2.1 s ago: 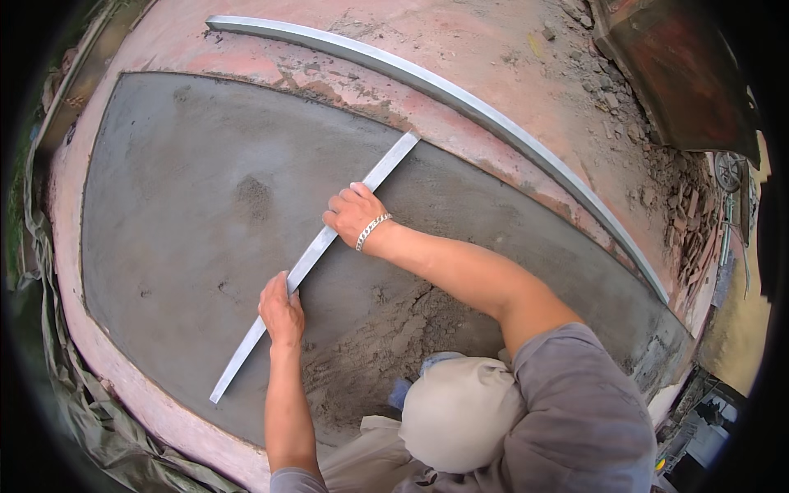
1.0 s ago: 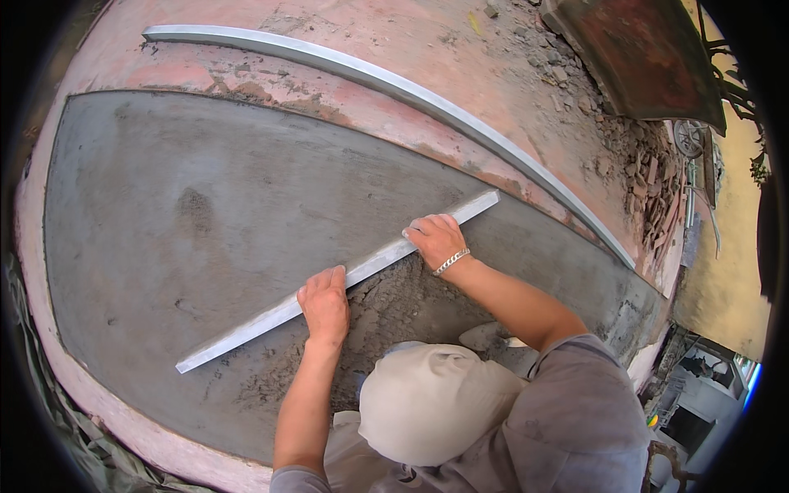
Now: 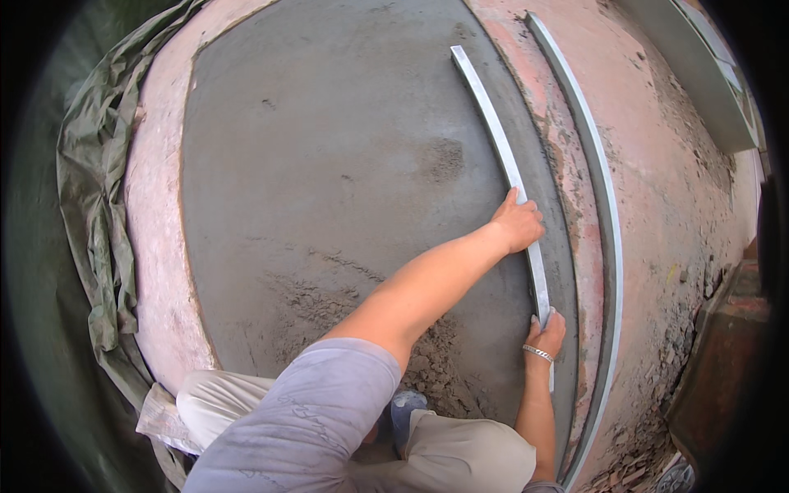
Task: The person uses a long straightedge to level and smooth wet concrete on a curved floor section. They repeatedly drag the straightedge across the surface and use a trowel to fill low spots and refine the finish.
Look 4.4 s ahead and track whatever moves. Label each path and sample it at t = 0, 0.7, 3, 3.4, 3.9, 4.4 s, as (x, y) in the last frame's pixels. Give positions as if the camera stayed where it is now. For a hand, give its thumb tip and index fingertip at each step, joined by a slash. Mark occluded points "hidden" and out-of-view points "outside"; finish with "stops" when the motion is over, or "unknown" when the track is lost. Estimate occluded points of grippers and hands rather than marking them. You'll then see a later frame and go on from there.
shorter aluminum straightedge: (524, 212) (322, 235) (361, 321) (370, 317) (359, 316) (358, 264)
left hand: (529, 232)/(529, 235) (267, 228)/(276, 214) (333, 292)/(334, 284) (324, 276)/(320, 267) (428, 349)/(441, 314) (294, 260)/(299, 245)
right hand: (536, 321)/(552, 309) (403, 258)/(398, 238) (460, 322)/(452, 309) (456, 318)/(447, 306) (457, 321)/(450, 305) (474, 276)/(469, 257)

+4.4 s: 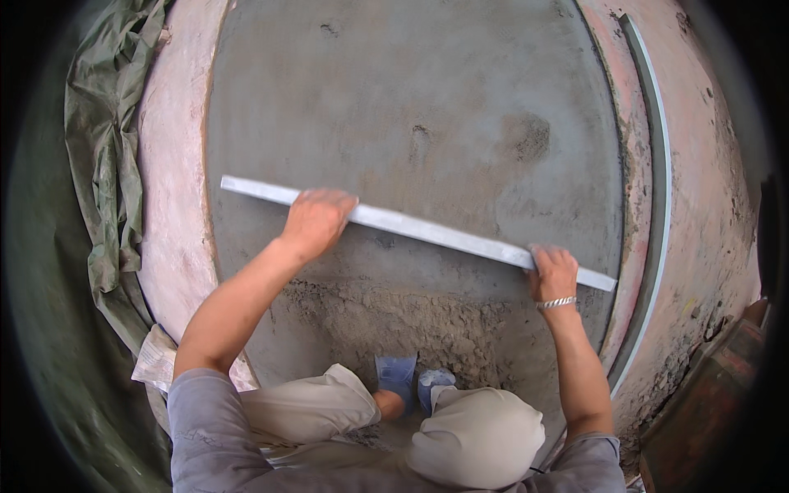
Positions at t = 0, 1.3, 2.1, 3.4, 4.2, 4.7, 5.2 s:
shorter aluminum straightedge: (419, 229) (386, 270) (388, 265) (263, 211) (267, 224) stops
pointed steel trowel: hidden hidden hidden (497, 399) (426, 341) (424, 235) (430, 201)
left hand: (342, 213)/(352, 196) (337, 281)/(336, 270) (342, 273)/(342, 269) (262, 256)/(251, 249) (266, 260)/(255, 253) stops
right hand: (534, 265)/(534, 244) (518, 254)/(506, 240) (517, 260)/(508, 231) (475, 435)/(489, 429) (443, 372)/(457, 361) (455, 300)/(460, 272) (460, 228)/(483, 226)

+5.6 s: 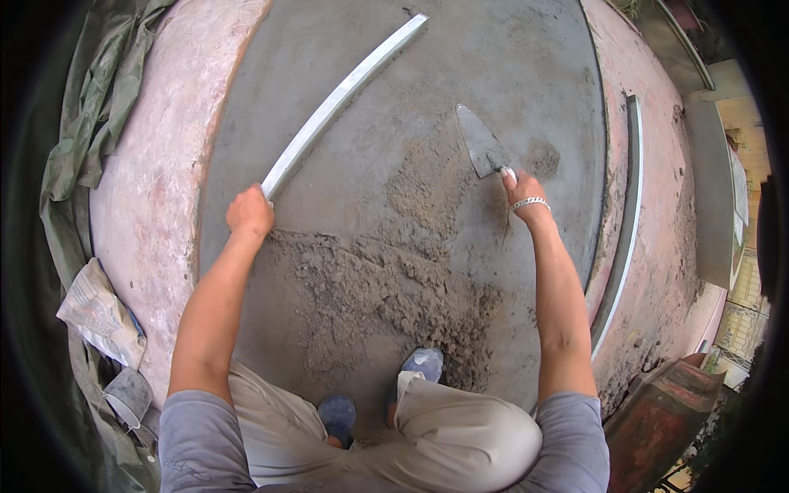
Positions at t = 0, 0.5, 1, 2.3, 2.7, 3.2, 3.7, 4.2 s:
shorter aluminum straightedge: (282, 169) (284, 165) (285, 167) (289, 158) (290, 157) (295, 155) (287, 146) (347, 101)
pointed steel trowel: (485, 150) (506, 202) (442, 289) (553, 170) (563, 182) (528, 175) (501, 247) (531, 336)
left hand: (267, 204)/(258, 198) (264, 200)/(261, 196) (264, 201)/(261, 195) (267, 204)/(256, 197) (268, 205)/(257, 197) (265, 201)/(261, 196) (264, 186)/(255, 176) (345, 115)/(339, 90)
right hand: (503, 173)/(513, 182) (517, 243)/(530, 247) (461, 312)/(475, 303) (567, 203)/(574, 206) (571, 207)/(572, 217) (534, 202)/(528, 219) (508, 288)/(504, 296) (529, 374)/(519, 382)

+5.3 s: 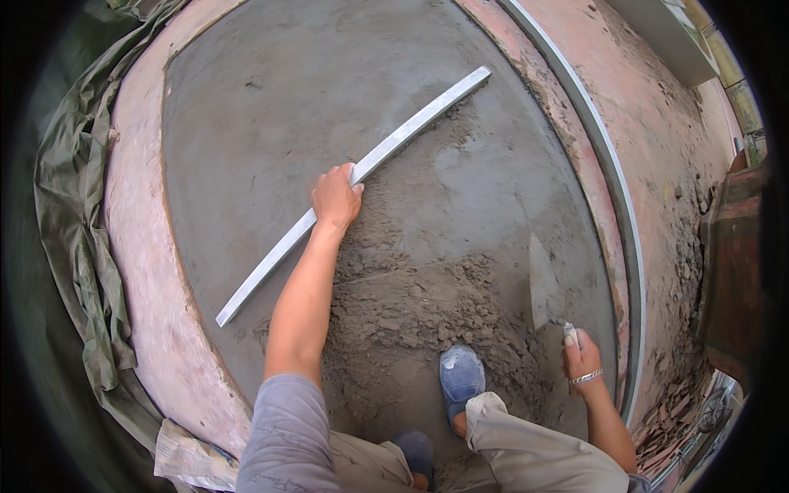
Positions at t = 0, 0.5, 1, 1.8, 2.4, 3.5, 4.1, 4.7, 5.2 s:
shorter aluminum straightedge: (345, 184) (322, 153) (375, 144) (458, 233) (480, 261) (392, 198) (379, 221) (388, 275) (446, 381)
pointed steel trowel: (547, 293) (558, 288) (558, 294) (546, 295) (556, 321) hidden hidden hidden hidden
left hand: (360, 188)/(350, 167) (322, 170)/(316, 150) (375, 156)/(370, 134) (434, 241)/(448, 220) (458, 262)/(478, 249) (392, 205)/(406, 192) (315, 227)/(320, 211) (345, 296)/(348, 283) (420, 398)/(421, 389)
right hand: (568, 339)/(568, 348) (575, 335)/(573, 345) (574, 341)/(573, 349) (562, 346)/(563, 348) (561, 369)/(558, 373) (542, 452)/(544, 453) (525, 265)/(528, 232) (488, 235)/(483, 233) (540, 328)/(532, 323)

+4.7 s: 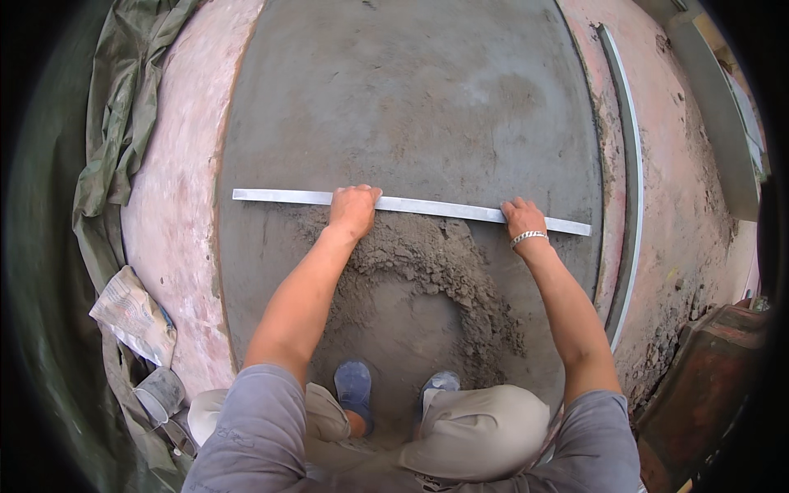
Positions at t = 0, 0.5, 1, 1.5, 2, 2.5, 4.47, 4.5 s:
shorter aluminum straightedge: (413, 206) (416, 328) (389, 163) (345, 220) (339, 261) (337, 295) (326, 353) (327, 354)
left hand: (368, 205)/(375, 197) (386, 332)/(391, 323) (359, 167)/(367, 165) (293, 234)/(298, 228) (291, 285)/(293, 273) (290, 328)/(288, 315) (293, 386)/(292, 379) (294, 388)/(294, 381)
right hand: (511, 215)/(507, 213) (518, 322)/(512, 314) (512, 187)/(505, 169) (489, 199)/(475, 186) (474, 211)/(458, 202) (442, 227)/(428, 221) (398, 283)/(388, 279) (397, 286)/(389, 282)

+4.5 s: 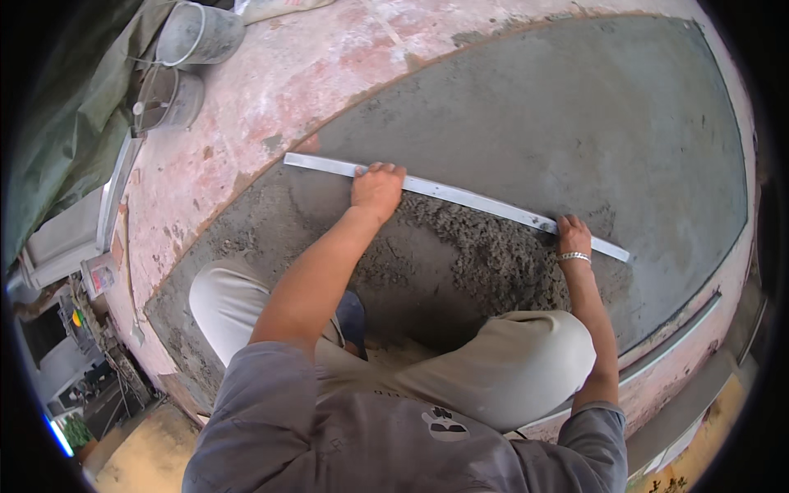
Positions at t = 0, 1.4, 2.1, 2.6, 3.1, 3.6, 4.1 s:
shorter aluminum straightedge: (461, 197) (499, 264) (578, 232) (543, 261) (642, 224) (632, 241) (606, 257)
left hand: (390, 182)/(395, 175) (421, 216)/(429, 209) (541, 181)/(550, 174) (486, 187)/(502, 179) (580, 166)/(596, 155) (492, 190)/(501, 177) (494, 197)/(503, 186)
right hand: (564, 231)/(559, 221) (556, 299)/(555, 291) (610, 296)/(609, 291) (573, 311)/(572, 303) (647, 261)/(649, 254) (632, 267)/(632, 261) (607, 284)/(607, 276)

